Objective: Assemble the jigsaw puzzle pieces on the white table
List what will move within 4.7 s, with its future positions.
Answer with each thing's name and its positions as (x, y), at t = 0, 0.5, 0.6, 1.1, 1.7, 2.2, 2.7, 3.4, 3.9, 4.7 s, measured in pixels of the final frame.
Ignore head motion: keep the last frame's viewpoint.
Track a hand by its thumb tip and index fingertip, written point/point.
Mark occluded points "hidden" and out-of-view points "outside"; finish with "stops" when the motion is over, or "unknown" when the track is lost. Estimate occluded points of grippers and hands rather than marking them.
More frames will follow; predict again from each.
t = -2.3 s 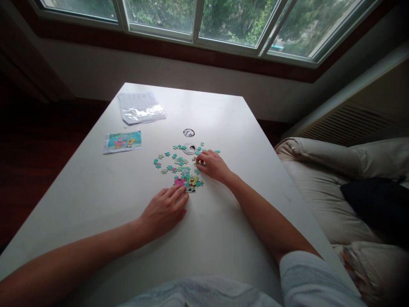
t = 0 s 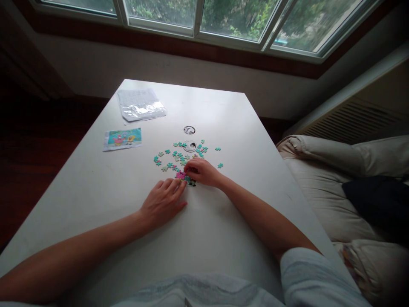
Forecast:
small yellowish puzzle piece: hidden hidden hidden hidden (195, 156) (196, 156) (192, 157) (179, 181) stops
left hand: (184, 200)/(186, 183) (185, 200)/(186, 183) (184, 200)/(186, 185) (184, 198)/(187, 190) (182, 198)/(186, 193) (185, 203)/(191, 195) (191, 218)/(194, 216) (189, 213)/(189, 210) (181, 194)/(180, 190) (179, 194)/(181, 186)
right hand: (188, 173)/(186, 173) (188, 173)/(186, 173) (188, 173)/(186, 174) (188, 172)/(186, 174) (202, 154)/(199, 154) (197, 157)/(196, 157) (195, 160)/(191, 158) (180, 180)/(180, 180) (185, 171)/(184, 173) (185, 173)/(185, 174)

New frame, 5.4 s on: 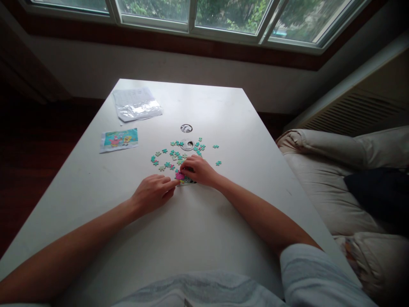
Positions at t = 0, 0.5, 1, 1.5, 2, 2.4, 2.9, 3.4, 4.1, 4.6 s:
small teal puzzle piece: hidden (155, 163) (155, 163) (154, 164) (158, 165) (168, 171) (171, 174) (173, 176) hidden hidden
left hand: (173, 188)/(178, 186) (171, 190)/(180, 186) (158, 167)/(161, 162) (154, 167)/(156, 164) (157, 167)/(159, 166) (164, 172)/(168, 172) (168, 175)/(171, 174) (171, 176)/(174, 175) (151, 163)/(155, 163) (152, 166)/(156, 164)
right hand: (182, 171)/(182, 172) (181, 170)/(181, 171) (178, 170)/(177, 169) (181, 170)/(180, 170) (182, 170)/(179, 171) (180, 172)/(174, 174) (184, 168)/(178, 167) (184, 169)/(178, 169) (194, 157)/(188, 156) (225, 135)/(221, 133)

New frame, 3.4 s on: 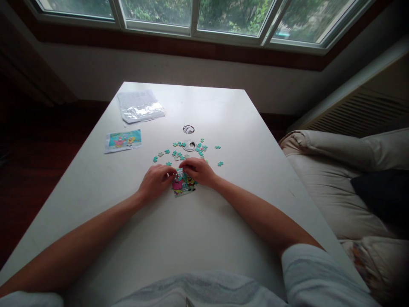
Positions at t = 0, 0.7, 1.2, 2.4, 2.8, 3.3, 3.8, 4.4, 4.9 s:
small teal puzzle piece: hidden hidden (204, 149) (205, 150) (199, 149) (181, 174) (180, 177) (181, 178) hidden
left hand: (174, 176)/(176, 175) (154, 163)/(158, 163) (155, 166)/(159, 164) (180, 206)/(192, 202) (178, 205)/(192, 198) (178, 206)/(189, 202) stops
right hand: (186, 169)/(180, 169) (196, 158)/(190, 156) (226, 136)/(222, 134) (205, 155)/(204, 153) (203, 150)/(199, 151) (183, 173)/(180, 175) (181, 177)/(180, 179) (182, 178)/(182, 174) (182, 176)/(184, 172)

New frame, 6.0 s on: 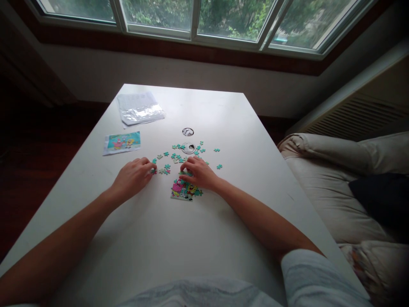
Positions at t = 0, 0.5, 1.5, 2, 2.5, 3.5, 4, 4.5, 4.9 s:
teal and pink puzzle piece: (154, 171) (156, 174) (157, 172) (157, 175) (167, 176) (169, 180) (171, 182) hidden hidden
left hand: (152, 173)/(156, 171) (153, 175)/(155, 174) (155, 173)/(157, 172) (154, 178)/(154, 175) (165, 178)/(164, 177) (169, 180)/(170, 180) (170, 181)/(172, 182) (165, 173)/(167, 171) (166, 174)/(167, 173)

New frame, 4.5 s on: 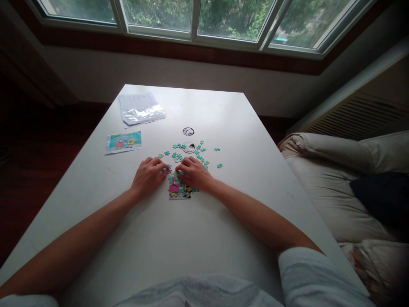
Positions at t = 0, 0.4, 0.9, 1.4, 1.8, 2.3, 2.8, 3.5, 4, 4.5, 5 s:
teal and pink puzzle piece: (168, 171) (168, 172) (166, 172) (167, 172) (166, 174) (167, 177) (169, 184) (170, 184) (170, 184) hidden hidden
left hand: (167, 171)/(169, 170) (167, 173)/(169, 172) (164, 174)/(167, 172) (164, 173)/(167, 171) (166, 175)/(166, 173) (166, 177)/(165, 177) (167, 183)/(167, 185) (170, 183)/(167, 185) (171, 184)/(167, 185) (173, 183)/(171, 185) (170, 173)/(172, 158)
right hand: (178, 176)/(177, 171) (178, 176)/(176, 172) (178, 175)/(177, 171) (178, 176)/(177, 171) (178, 176)/(177, 172) (178, 176)/(178, 171) (179, 176)/(178, 172) (179, 176)/(178, 172) (179, 176)/(177, 172) (185, 168)/(184, 166) (196, 160)/(197, 145)

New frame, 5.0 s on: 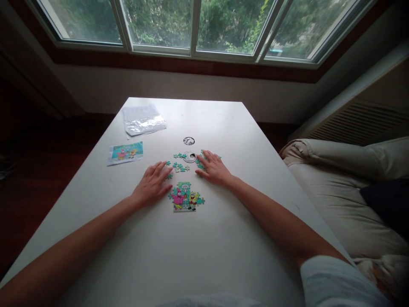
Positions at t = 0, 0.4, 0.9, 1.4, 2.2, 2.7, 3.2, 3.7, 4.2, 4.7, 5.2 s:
small pale green puzzle piece: hidden hidden hidden hidden (171, 163) (164, 162) (159, 165) (155, 170) (159, 169) (179, 172) (189, 174)
left hand: (170, 185)/(173, 170) (180, 173)/(183, 157) (174, 166)/(178, 158) (175, 166)/(179, 163) (174, 167)/(175, 164) (166, 160)/(168, 161) (166, 166)/(167, 165) (156, 162)/(157, 162) (159, 171)/(157, 172) (180, 171)/(180, 172) (189, 178)/(188, 178)
right hand: (196, 171)/(197, 156) (198, 168)/(197, 154) (212, 155)/(207, 154) (209, 159)/(205, 158) (208, 160)/(205, 160) (208, 160)/(205, 160) (208, 160)/(204, 160) (207, 160)/(204, 160) (207, 161)/(205, 161) (201, 163)/(199, 164) (192, 173)/(193, 175)

